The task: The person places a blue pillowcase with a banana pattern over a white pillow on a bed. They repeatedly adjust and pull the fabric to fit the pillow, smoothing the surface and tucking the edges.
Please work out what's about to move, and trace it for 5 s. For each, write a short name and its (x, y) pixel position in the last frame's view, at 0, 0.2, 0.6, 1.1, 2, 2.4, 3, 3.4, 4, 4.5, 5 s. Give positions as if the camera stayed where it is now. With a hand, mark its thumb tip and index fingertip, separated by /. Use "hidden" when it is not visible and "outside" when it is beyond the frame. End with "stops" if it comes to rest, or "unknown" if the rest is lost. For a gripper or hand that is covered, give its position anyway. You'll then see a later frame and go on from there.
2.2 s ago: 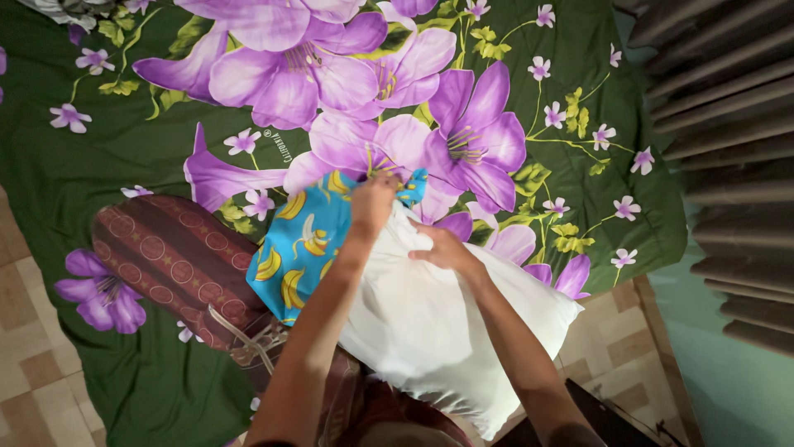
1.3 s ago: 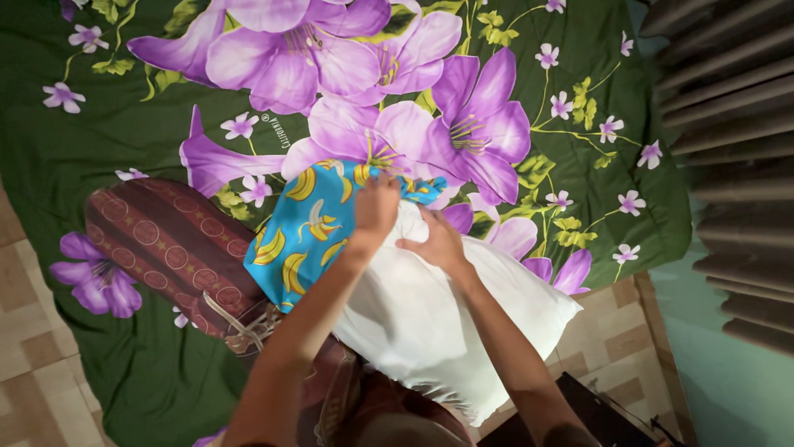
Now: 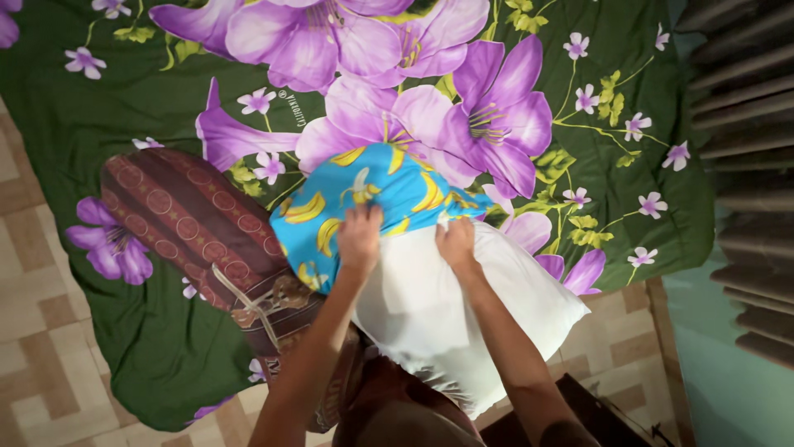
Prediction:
blue banana-print pillowcase: (362, 205) (380, 192) (368, 195) (372, 210) (394, 205) (410, 201) (431, 173) (434, 167) (357, 193) (350, 198) (349, 220)
white pillow: (453, 304) (448, 300) (447, 299) (466, 298) (476, 298) (493, 302) (482, 320) (475, 341) (449, 316) (441, 337) (437, 339)
left hand: (374, 224)/(376, 212) (352, 247)/(351, 228) (346, 285)/(341, 262) (365, 303)/(368, 284) (366, 270)/(326, 258) (420, 286)/(396, 263) (399, 233)/(363, 214) (404, 273)/(391, 249) (373, 283)/(367, 265) (367, 248)/(365, 237) (413, 267)/(415, 263)
right hand: (439, 226)/(443, 216) (459, 213)/(465, 214) (448, 199)/(459, 188) (380, 343)/(396, 285) (429, 286)/(416, 261) (464, 240)/(456, 210) (480, 262)/(473, 248) (528, 245)/(526, 212) (441, 211)/(451, 182) (404, 291)/(440, 224) (403, 278)/(398, 260)

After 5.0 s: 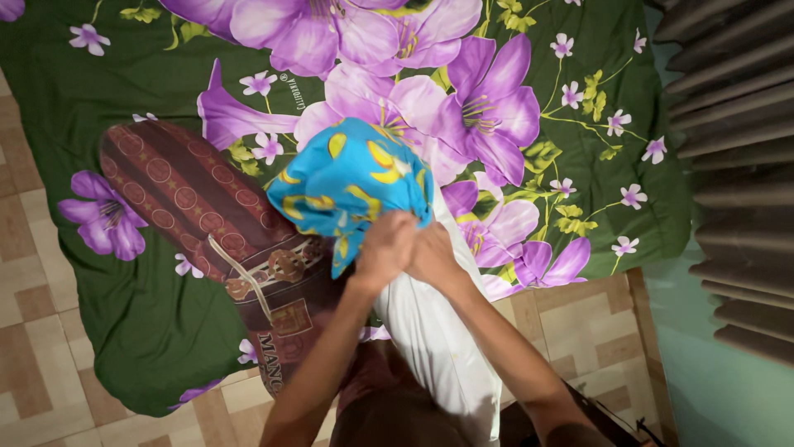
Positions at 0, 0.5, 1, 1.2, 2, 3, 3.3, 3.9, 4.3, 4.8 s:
blue banana-print pillowcase: (354, 184) (355, 178) (376, 187) (365, 175) (387, 136) (404, 166) (406, 162) (435, 153) (442, 147) (441, 146)
white pillow: (434, 310) (436, 310) (443, 309) (444, 314) (432, 300) (441, 326) (448, 313) (477, 279) (518, 259) (522, 262)
left hand: (413, 231)/(416, 226) (400, 225)/(403, 211) (305, 179)/(301, 168) (256, 122)/(257, 106) (414, 200)/(397, 182) (456, 258)/(462, 250) (430, 246)/(436, 230) (390, 233)/(392, 210) (412, 236)/(421, 209) (391, 225)/(392, 205)
right hand: (401, 252)/(397, 235) (408, 231)/(404, 217) (427, 234)/(426, 211) (419, 238)/(415, 205) (423, 233)/(428, 198) (419, 237)/(423, 220) (433, 211)/(438, 186) (502, 200)/(515, 194) (489, 224)/(508, 205) (403, 278)/(416, 236)

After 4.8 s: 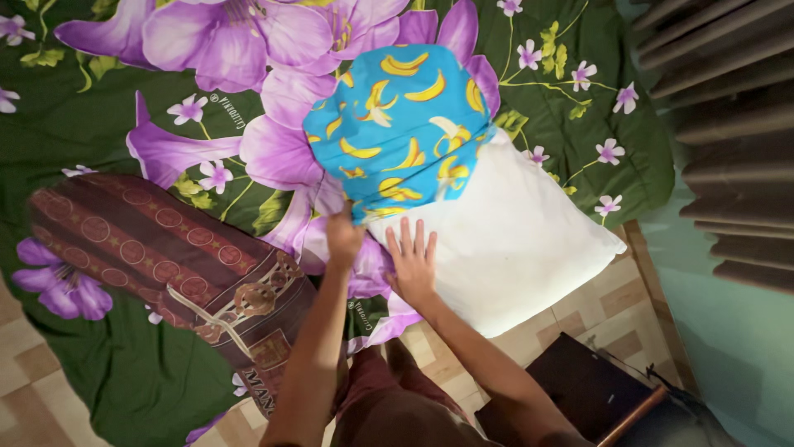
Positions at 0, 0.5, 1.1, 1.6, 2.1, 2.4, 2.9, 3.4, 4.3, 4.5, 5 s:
blue banana-print pillowcase: (399, 128) (410, 132) (412, 131) (403, 145) (333, 178) (330, 171) (342, 187) (366, 197) (368, 171) (369, 168) (385, 193)
white pillow: (502, 236) (513, 231) (515, 232) (513, 240) (448, 275) (436, 276) (440, 303) (443, 310) (438, 285) (438, 279) (461, 296)
left hand: (362, 220)/(360, 199) (404, 237)/(395, 221) (376, 205)/(368, 201) (402, 227)/(402, 224) (360, 216)/(343, 202) (345, 218)/(319, 193) (353, 225)/(354, 211) (424, 258)/(430, 249) (349, 223)/(341, 206) (359, 230)/(351, 214) (413, 251)/(421, 247)
right hand: (384, 273)/(389, 229) (422, 228)/(421, 211) (430, 233)/(416, 204) (436, 212)/(441, 206) (422, 225)/(410, 212) (410, 217)/(406, 181) (374, 289)/(380, 237) (380, 230)/(395, 216) (421, 232)/(420, 214) (425, 233)/(424, 219) (395, 277)/(401, 270)

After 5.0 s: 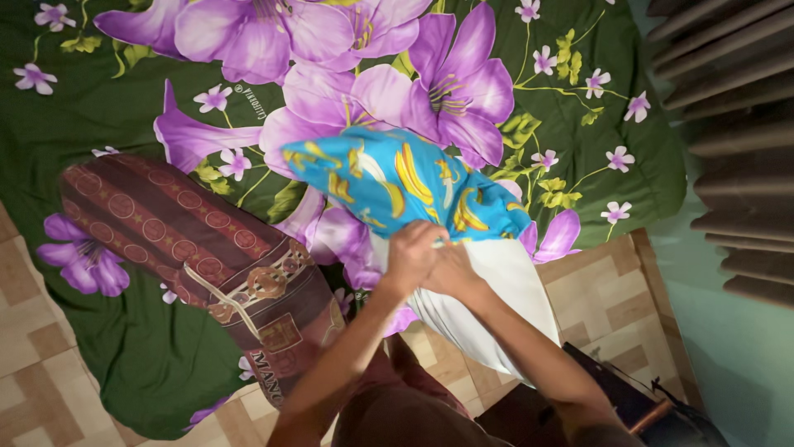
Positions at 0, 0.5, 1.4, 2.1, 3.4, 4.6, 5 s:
blue banana-print pillowcase: (409, 184) (405, 180) (385, 200) (335, 225) (299, 218) (382, 155) (402, 161)
white pillow: (478, 292) (473, 288) (450, 302) (426, 339) (411, 317) (410, 286) (426, 291)
left hand: (434, 243)/(442, 238) (429, 243)/(441, 230) (278, 105)/(280, 89) (428, 249)/(401, 233) (377, 208)/(374, 200) (347, 223)/(342, 212) (379, 267)/(385, 254)
right hand: (413, 270)/(419, 264) (412, 252)/(407, 238) (450, 233)/(437, 213) (473, 235)/(425, 229) (392, 252)/(414, 217) (444, 214)/(446, 221) (472, 195)/(474, 200)

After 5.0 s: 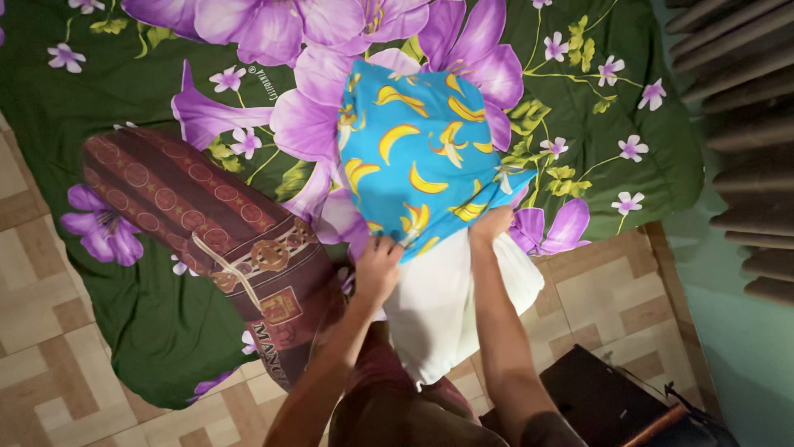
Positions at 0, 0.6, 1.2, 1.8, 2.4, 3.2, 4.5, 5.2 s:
blue banana-print pillowcase: (419, 155) (418, 158) (419, 152) (433, 158) (424, 145) (433, 145) (411, 159) (397, 158)
white pillow: (440, 286) (456, 281) (453, 280) (467, 275) (453, 280) (456, 279) (440, 284) (433, 279)
left hand: (394, 258)/(400, 246) (393, 245)/(398, 231) (381, 240)/(386, 222) (432, 268)/(439, 258) (391, 210)/(383, 197) (426, 231)/(424, 215) (384, 233)/(381, 228) (446, 262)/(429, 203)
right hand: (489, 192)/(490, 197) (393, 298)/(450, 252) (431, 242)/(438, 226) (437, 212)/(445, 205) (445, 224)/(459, 211) (405, 232)/(406, 216) (405, 257)/(396, 236) (474, 228)/(491, 204)

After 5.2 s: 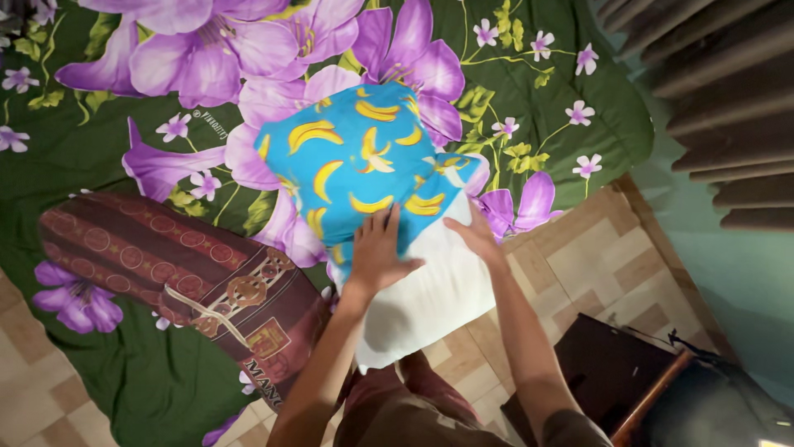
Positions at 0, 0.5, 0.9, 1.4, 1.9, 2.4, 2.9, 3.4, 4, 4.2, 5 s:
blue banana-print pillowcase: (354, 168) (327, 170) (326, 180) (297, 175) (299, 181) (272, 184) (271, 187) (275, 181) (313, 145) (328, 121) (313, 155)
white pillow: (416, 279) (393, 283) (389, 308) (384, 286) (385, 303) (357, 321) (366, 327) (364, 328) (388, 305) (410, 270) (396, 254)
left hand: (420, 260)/(393, 206) (374, 196)/(371, 170) (391, 249)/(394, 222) (326, 255)/(313, 226) (366, 218)/(356, 222) (318, 216)/(310, 217) (344, 265)/(351, 235) (344, 247)/(334, 238) (365, 240)/(347, 232) (360, 243)/(346, 225) (345, 226)/(342, 214)
right hand: (446, 222)/(459, 197) (390, 234)/(392, 210) (370, 249)/(366, 227) (385, 234)/(384, 209) (375, 252)/(376, 217) (338, 263)/(333, 213) (334, 259)/(339, 242) (343, 235)/(350, 219) (385, 222)/(380, 213) (382, 220)/(383, 202) (373, 263)/(386, 214)

